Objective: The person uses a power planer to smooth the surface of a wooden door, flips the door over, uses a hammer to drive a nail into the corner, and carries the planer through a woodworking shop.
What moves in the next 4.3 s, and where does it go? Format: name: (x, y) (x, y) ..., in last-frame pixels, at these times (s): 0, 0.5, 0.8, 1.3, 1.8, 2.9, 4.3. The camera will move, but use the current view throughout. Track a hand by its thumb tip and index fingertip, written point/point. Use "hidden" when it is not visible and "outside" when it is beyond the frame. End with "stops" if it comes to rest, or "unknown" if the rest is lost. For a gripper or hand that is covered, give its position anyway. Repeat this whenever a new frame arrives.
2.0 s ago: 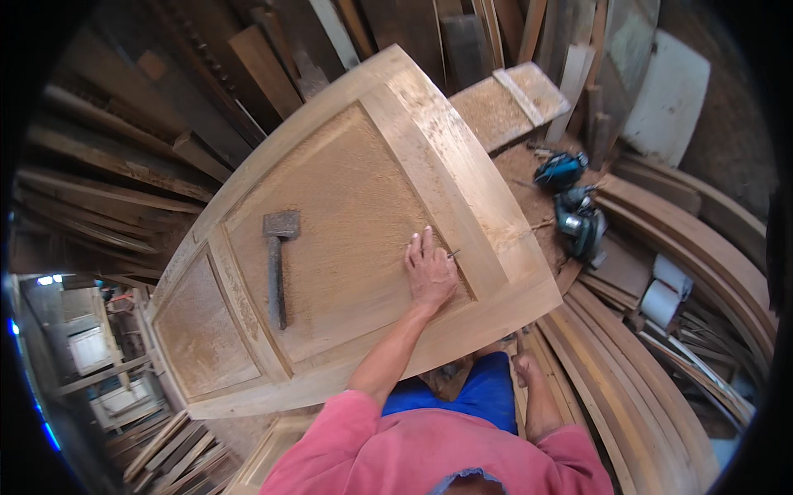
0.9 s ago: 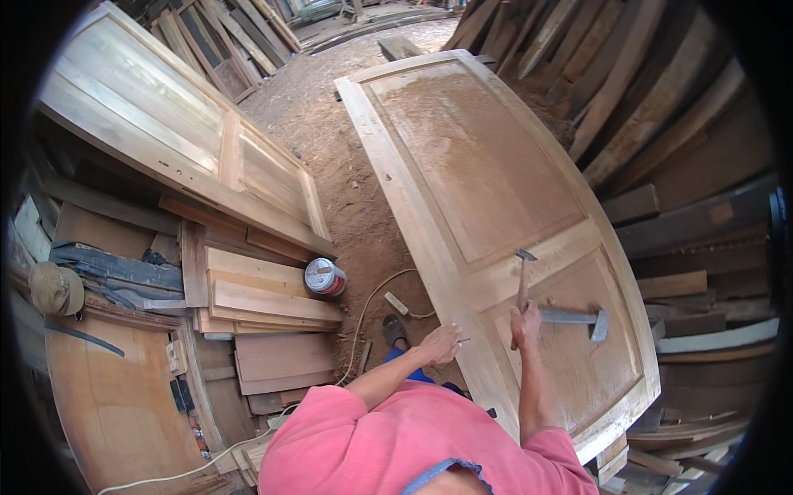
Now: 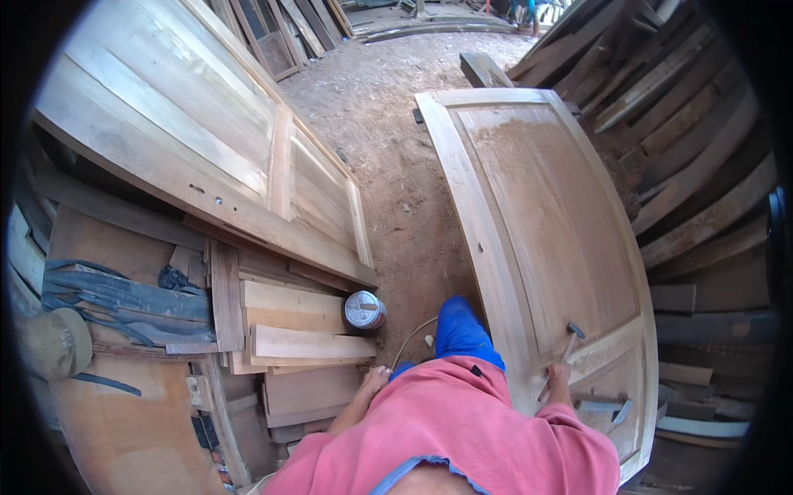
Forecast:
small hammer with wooden handle: (567, 350) (516, 214) (485, 173) (481, 178) (487, 176) (439, 71) (438, 75)
metal nail: (420, 317) (369, 259) (373, 222) (399, 151) (419, 98) (433, 97) (432, 99)
left hand: (388, 370)/(389, 370) (365, 258)/(368, 260) (373, 220)/(375, 221) (386, 131)/(387, 133) (419, 95)/(419, 94) (429, 99)/(430, 100) (428, 99)/(430, 101)
right hand: (548, 364)/(558, 365) (502, 224)/(506, 230) (476, 181)/(482, 189) (470, 185)/(480, 194) (473, 176)/(478, 187) (425, 81)/(442, 71) (425, 84)/(440, 76)

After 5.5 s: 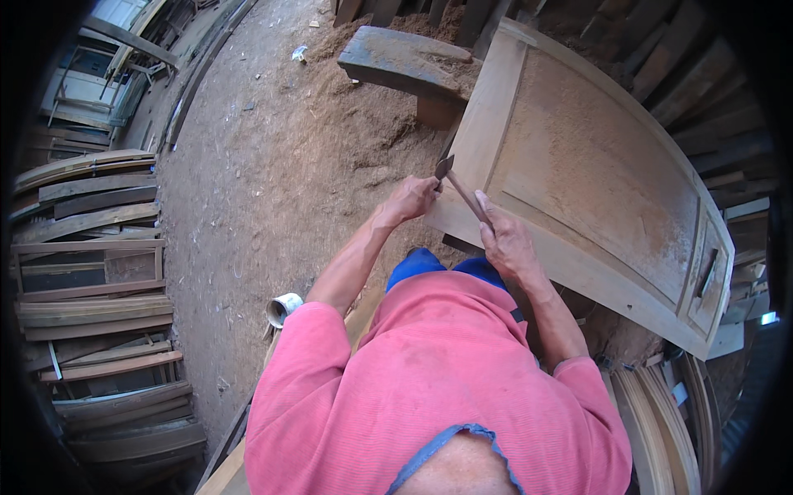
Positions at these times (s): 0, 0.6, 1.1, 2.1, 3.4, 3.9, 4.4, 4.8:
small hammer with wooden handle: (463, 193) (484, 195) (473, 199) (463, 203) (480, 195) (461, 207) (457, 210) (504, 209)
metal nail: (437, 186) (424, 200) (429, 201) (428, 203) (426, 201) (430, 201) (426, 202) hidden
left hand: (435, 194)/(436, 191) (414, 202)/(411, 203) (422, 204)/(421, 203) (425, 208)/(423, 206) (423, 206)/(422, 203) (424, 207)/(422, 206) (427, 202)/(423, 202) (395, 175)/(399, 181)
right hand: (485, 225)/(483, 191) (493, 231)/(501, 198) (484, 236)/(490, 204) (476, 238)/(479, 206) (487, 234)/(496, 202) (472, 241)/(476, 210) (473, 237)/(474, 213) (494, 237)/(493, 228)

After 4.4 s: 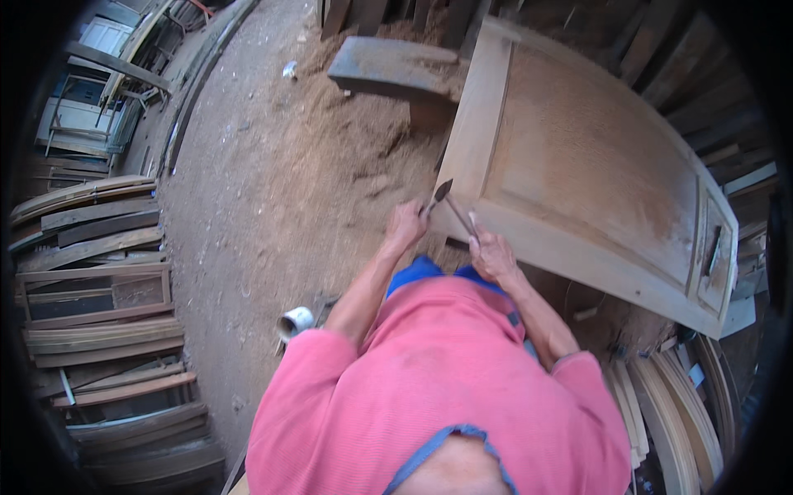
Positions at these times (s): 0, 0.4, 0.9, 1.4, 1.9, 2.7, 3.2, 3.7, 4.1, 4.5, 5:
small hammer with wooden handle: (457, 213) (503, 207) (516, 235) (574, 284) (593, 370) (571, 420) hidden hidden hidden hidden hidden
left hand: (427, 208)/(423, 208) (394, 184)/(398, 189) (494, 257)/(489, 259) (558, 295)/(552, 294) (603, 293)/(613, 284) (652, 316)/(661, 311) (648, 308)/(665, 299) (654, 305)/(670, 285) (656, 306)/(668, 285) (658, 315)/(667, 295) (601, 308)/(616, 284)
right hand: (475, 238)/(474, 214) (495, 236)/(494, 227) (501, 258)/(505, 258) (558, 302)/(556, 304) (588, 368)/(587, 368) (572, 418)/(569, 417) (595, 464)/(596, 463) outside (583, 494)/outside (605, 404)/(602, 405) (644, 346)/(640, 344)

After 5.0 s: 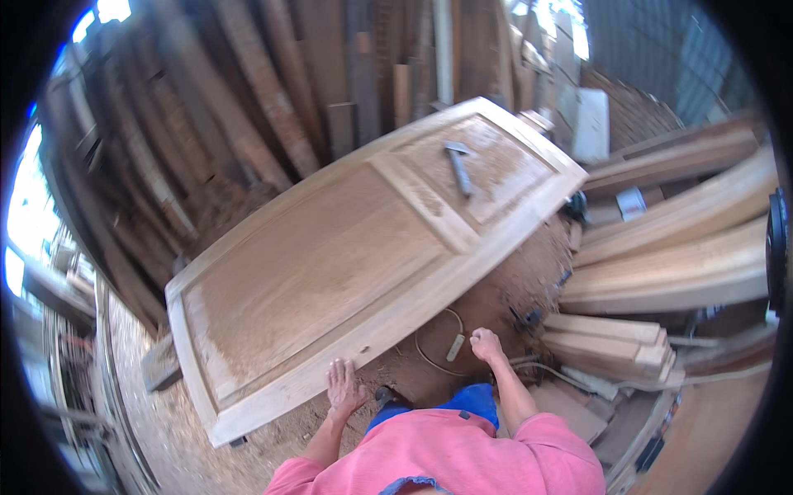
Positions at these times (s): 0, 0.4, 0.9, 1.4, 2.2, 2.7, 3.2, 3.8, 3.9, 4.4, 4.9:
left hand: (362, 389)/(349, 363) (294, 422)/(270, 409) (293, 417)/(272, 409) (292, 462)/(296, 462) outside outside outside outside outside outside outside
right hand: (472, 339)/(471, 341) (366, 348)/(368, 345) (354, 355)/(357, 352) (245, 415)/(245, 409) (251, 420)/(249, 419) (165, 457)/(168, 455) (190, 459)/(189, 457) (132, 466)/(134, 465) (130, 472)/(133, 471) (137, 455)/(138, 454) (108, 452)/(109, 452)

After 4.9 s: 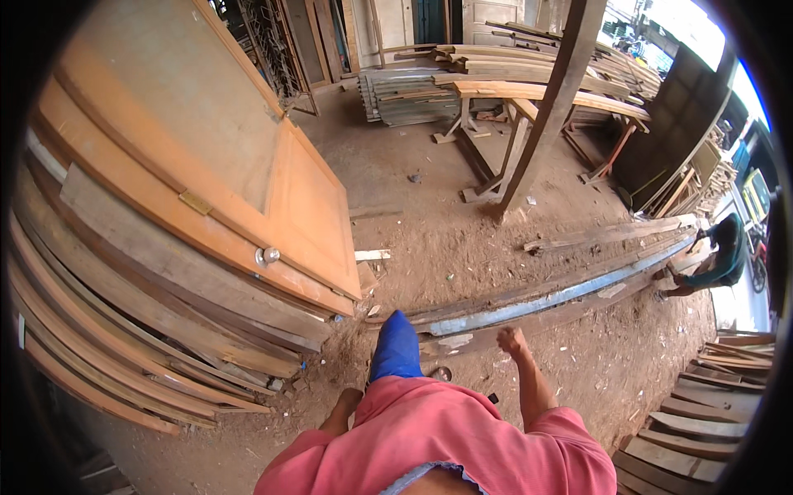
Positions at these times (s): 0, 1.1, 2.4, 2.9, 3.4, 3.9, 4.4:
left hand: (364, 397)/(362, 400) (371, 196)/(368, 198) (333, 146)/(333, 150) (320, 114)/(319, 115) (342, 99)/(341, 101) (315, 119)/(314, 120) (361, 100)/(363, 104)
right hand: (498, 334)/(498, 339) (483, 224)/(483, 229) (401, 119)/(402, 120) (380, 105)/(382, 109) (354, 143)/(354, 147) (366, 136)/(366, 139) (381, 139)/(382, 141)

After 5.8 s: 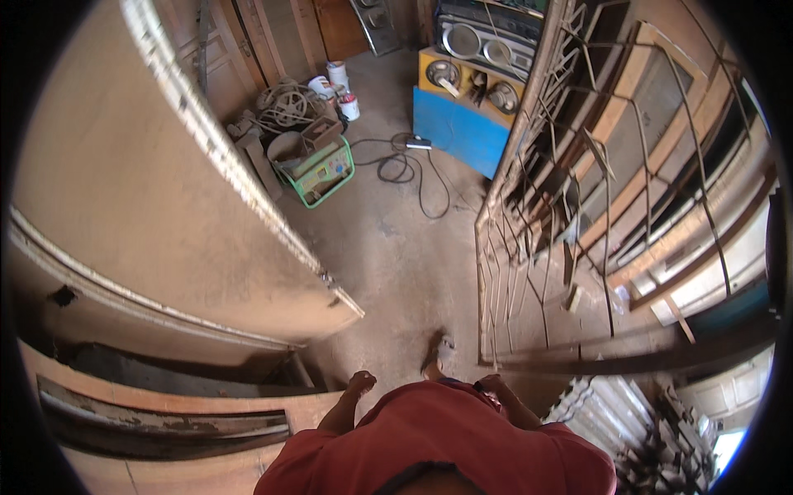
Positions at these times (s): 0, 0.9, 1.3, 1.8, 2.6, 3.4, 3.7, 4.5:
green filing cabinet drawer: hidden hidden hidden (479, 21) (479, 21) (479, 21) (485, 17) (495, 29)
left hand: (374, 378)/(373, 381) (353, 223)/(353, 228) (335, 182)/(334, 188) (337, 134)/(337, 138) (337, 78)/(337, 78) (363, 55)/(362, 55) (383, 39)/(382, 41) (419, 41)/(418, 42)
right hand: (480, 391)/(481, 389) (476, 243)/(476, 243) (440, 188)/(441, 189) (403, 107)/(405, 110) (406, 108)/(405, 110) (453, 20)/(451, 21) (483, 18)/(479, 19) (486, 28)/(484, 32)

